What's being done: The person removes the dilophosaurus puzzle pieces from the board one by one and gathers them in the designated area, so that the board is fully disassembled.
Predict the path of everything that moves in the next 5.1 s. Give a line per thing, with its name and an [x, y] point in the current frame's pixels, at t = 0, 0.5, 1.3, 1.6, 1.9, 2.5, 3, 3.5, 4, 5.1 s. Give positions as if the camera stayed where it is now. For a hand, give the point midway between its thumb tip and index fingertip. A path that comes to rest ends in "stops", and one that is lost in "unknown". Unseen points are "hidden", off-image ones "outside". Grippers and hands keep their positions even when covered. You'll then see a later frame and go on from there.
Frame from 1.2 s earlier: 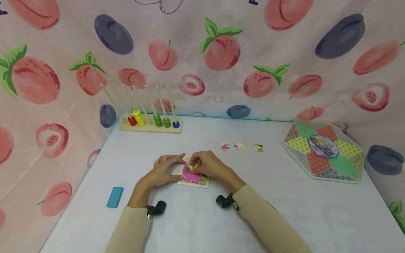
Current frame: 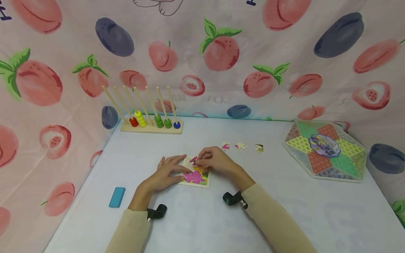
pink and green puzzle piece: [194, 161] [217, 152] [226, 158] [224, 159] [223, 159] [223, 159] [223, 160] [223, 160] hidden hidden
right hand: [198, 162] [219, 150] [230, 158] [227, 159] [226, 160] [225, 160] [225, 160] [225, 160] [219, 156] [199, 165]

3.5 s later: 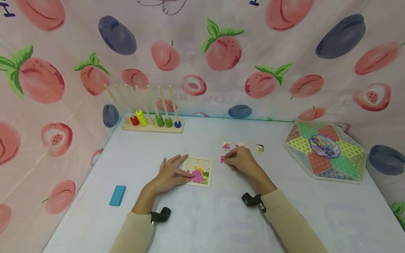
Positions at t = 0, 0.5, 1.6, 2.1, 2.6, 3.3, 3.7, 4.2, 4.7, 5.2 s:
pink and yellow puzzle piece: [197, 171] [197, 171] [197, 171] [197, 171] [198, 171] [198, 173] [198, 172] [198, 170] [198, 169] [205, 160]
right hand: [225, 160] [220, 156] [199, 165] [198, 167] [199, 168] [200, 170] [200, 170] [201, 169] [201, 167] [206, 158]

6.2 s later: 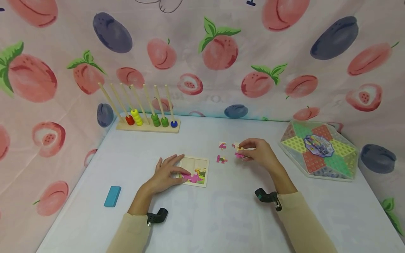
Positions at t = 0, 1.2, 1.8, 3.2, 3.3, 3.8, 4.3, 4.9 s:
right hand: [240, 149] [238, 158] [237, 158] [235, 155] [233, 154] [218, 154] [203, 164] [198, 172]

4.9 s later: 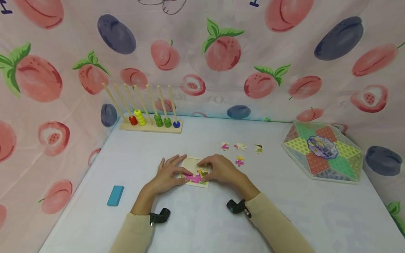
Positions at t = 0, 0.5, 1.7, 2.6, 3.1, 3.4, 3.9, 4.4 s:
yellow and green puzzle piece: [202, 172] [203, 172] [204, 172] [204, 171] [205, 170] [213, 163] [245, 147] [257, 150]
right hand: [201, 173] [201, 173] [202, 175] [201, 175] [202, 174] [211, 166] [245, 149] [259, 150]

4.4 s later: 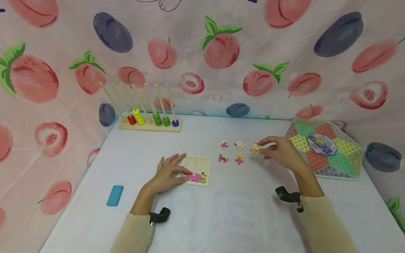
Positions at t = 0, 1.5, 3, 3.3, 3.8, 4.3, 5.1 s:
yellow and green puzzle piece: [256, 148] [257, 161] hidden [257, 162] stops
right hand: [259, 148] [260, 160] [228, 154] [217, 154] [200, 163] [193, 170] [190, 174]

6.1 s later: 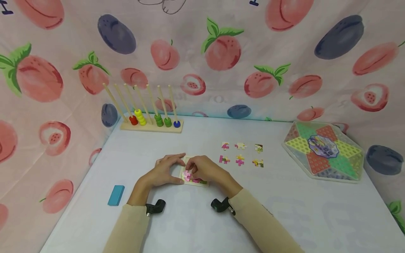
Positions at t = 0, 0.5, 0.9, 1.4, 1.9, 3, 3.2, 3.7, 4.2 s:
pink corner puzzle piece: [187, 175] [186, 175] [186, 174] [186, 173] [200, 160] [224, 175] stops
right hand: [190, 174] [189, 174] [188, 172] [189, 169] [202, 155] [224, 172] stops

